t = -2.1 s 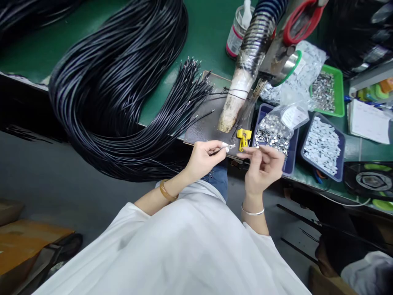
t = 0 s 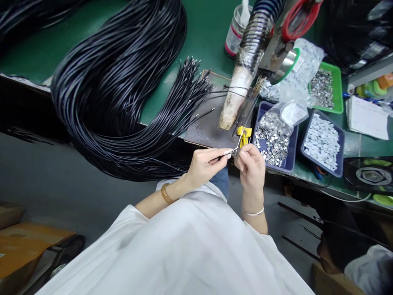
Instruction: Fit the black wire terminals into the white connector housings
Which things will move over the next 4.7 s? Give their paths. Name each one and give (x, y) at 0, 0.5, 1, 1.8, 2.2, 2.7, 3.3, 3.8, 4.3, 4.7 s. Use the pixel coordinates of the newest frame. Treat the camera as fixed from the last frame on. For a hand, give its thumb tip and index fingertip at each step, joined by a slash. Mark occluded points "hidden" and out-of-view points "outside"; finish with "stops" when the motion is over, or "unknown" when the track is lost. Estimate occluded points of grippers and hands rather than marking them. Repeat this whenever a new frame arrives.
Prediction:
black cable: (217, 158) (220, 156) (217, 148) (218, 142) (218, 144) (218, 142) (218, 142) (218, 143) (216, 172) hidden
thin silver solder wire: hidden hidden hidden (254, 110) (255, 111) (255, 112) (254, 109) (255, 108) (292, 152) (267, 108)
small metal terminal: (234, 152) (234, 150) (235, 145) (234, 139) (233, 141) (232, 140) (233, 139) (233, 140) hidden hidden
left hand: (228, 157)/(234, 152) (228, 155)/(234, 151) (231, 148)/(232, 146) (231, 141)/(233, 138) (232, 143)/(232, 142) (234, 141)/(232, 141) (233, 142)/(232, 140) (233, 143)/(232, 141) (224, 175)/(225, 177) (202, 121)/(204, 120)
right hand: (240, 151)/(240, 157) (233, 153)/(234, 154) (241, 151)/(243, 150) (236, 145)/(236, 145) (236, 148)/(236, 150) (235, 145)/(235, 147) (235, 144)/(235, 144) (235, 145)/(235, 147) (299, 170)/(307, 167) (269, 145)/(269, 148)

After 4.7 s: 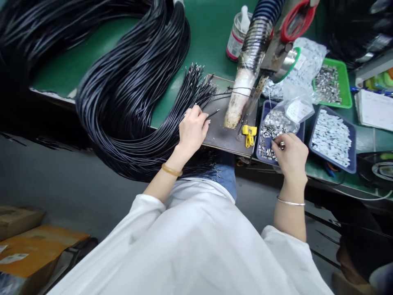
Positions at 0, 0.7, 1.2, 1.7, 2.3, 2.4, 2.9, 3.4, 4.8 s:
black cable: (210, 116) (224, 154) (227, 151) (226, 155) (221, 153) (221, 151) (224, 144) stops
thin silver solder wire: (271, 107) (272, 131) hidden hidden hidden hidden hidden hidden hidden
small metal terminal: hidden (265, 154) (242, 148) (240, 149) (249, 141) (251, 140) (240, 141) stops
left hand: (208, 123)/(210, 121) (239, 154)/(235, 153) (246, 156)/(241, 154) (239, 155)/(239, 158) (233, 150)/(234, 143) (236, 149)/(235, 144) (239, 145)/(237, 145) (237, 140)/(236, 141) (237, 143)/(239, 144)
right hand: (275, 142)/(276, 146) (271, 150)/(277, 155) (244, 150)/(243, 149) (243, 155)/(241, 152) (254, 148)/(252, 147) (259, 148)/(255, 146) (245, 147)/(246, 146) (241, 145)/(240, 144) (241, 144)/(242, 144)

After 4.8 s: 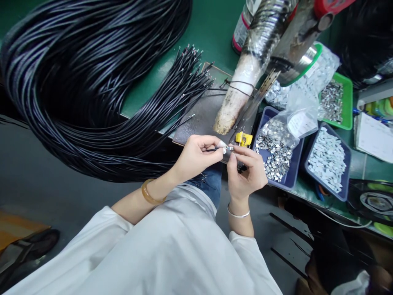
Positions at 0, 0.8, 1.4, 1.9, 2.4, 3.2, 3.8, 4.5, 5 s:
black cable: (212, 149) (210, 149) (211, 145) (212, 148) (213, 147) (208, 160) (209, 168) (211, 149) (210, 150)
small metal terminal: (230, 148) (228, 148) (230, 145) (232, 147) (232, 145) (230, 157) (228, 159) (231, 146) (230, 148)
left hand: (226, 153)/(228, 154) (225, 152)/(223, 154) (224, 150)/(227, 151) (226, 152)/(226, 152) (226, 150)/(226, 150) (225, 160)/(220, 170) (219, 164)/(228, 161) (227, 151)/(224, 152) (224, 150)/(227, 152)
right hand: (230, 155)/(232, 155) (228, 154)/(230, 155) (229, 150)/(229, 150) (256, 164)/(267, 160) (230, 152)/(232, 153) (236, 159)/(239, 161) (232, 161)/(232, 164) (231, 155)/(233, 157) (231, 157)/(233, 159)

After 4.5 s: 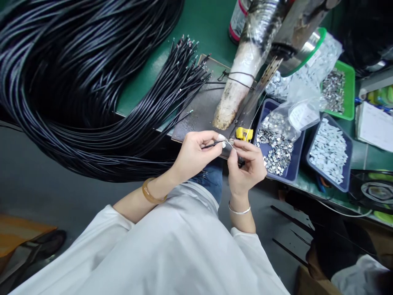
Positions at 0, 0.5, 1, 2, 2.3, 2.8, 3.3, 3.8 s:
black cable: (211, 145) (210, 146) (210, 182) hidden hidden hidden hidden hidden
black cable: hidden hidden hidden (210, 231) (205, 165) (222, 182) (208, 150) (212, 158)
thin silver solder wire: hidden (254, 118) (286, 159) (274, 107) (275, 108) (271, 107) (273, 108) hidden
small metal terminal: (231, 142) (231, 144) (228, 187) hidden hidden hidden hidden hidden
left hand: (227, 146)/(224, 147) (225, 146)/(227, 148) (220, 184)/(221, 187) (208, 227)/(211, 236) (220, 171)/(219, 171) (235, 191)/(233, 193) (224, 153)/(220, 152) (232, 160)/(227, 161)
right hand: (232, 151)/(234, 152) (231, 153)/(233, 155) (238, 157)/(241, 156) (274, 153)/(274, 156) (275, 152)/(273, 155) (274, 151)/(273, 154) (279, 146)/(278, 149) (235, 157)/(236, 157)

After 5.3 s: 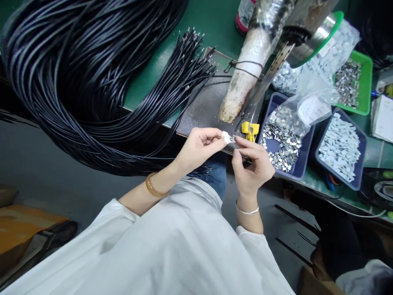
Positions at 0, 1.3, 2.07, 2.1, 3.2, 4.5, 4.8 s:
thin silver solder wire: hidden hidden hidden hidden hidden (297, 149) (288, 98)
left hand: (236, 142)/(232, 146) (231, 137)/(228, 141) (230, 141)/(228, 145) (230, 142)/(229, 146) (228, 146)/(233, 145) (223, 163)/(225, 161) (175, 142)/(174, 125)
right hand: (235, 152)/(236, 151) (237, 143)/(238, 146) (235, 146)/(238, 147) (236, 146)/(238, 146) (264, 151)/(272, 143) (298, 170)/(321, 167) (277, 143)/(284, 147)

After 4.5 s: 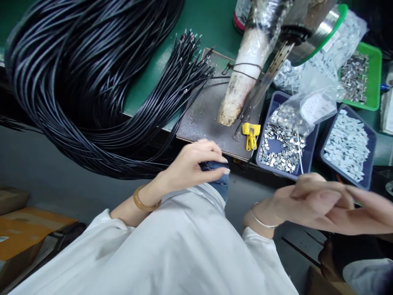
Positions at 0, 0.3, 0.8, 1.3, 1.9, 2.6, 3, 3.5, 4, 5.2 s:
black cable: hidden hidden (71, 150) (142, 136) (182, 158) (220, 153) (220, 153) (220, 155) (219, 152) (221, 158)
thin silver solder wire: (300, 152) (289, 96) (289, 98) (288, 99) (294, 110) hidden hidden hidden hidden hidden
left hand: (224, 166)/(226, 165) (175, 146)/(173, 129) (55, 129)/(84, 135) (140, 149)/(141, 149) (185, 167)/(194, 159) (241, 158)/(232, 158) (237, 160)/(228, 161) (238, 164)/(225, 171) (236, 161)/(229, 159) (227, 159)/(231, 160)
right hand: (302, 173)/(326, 171) (280, 143)/(287, 147) (275, 137)/(285, 142) (287, 143)/(290, 145) (296, 138)/(298, 144) (241, 156)/(241, 155) (235, 154)/(234, 153) stops

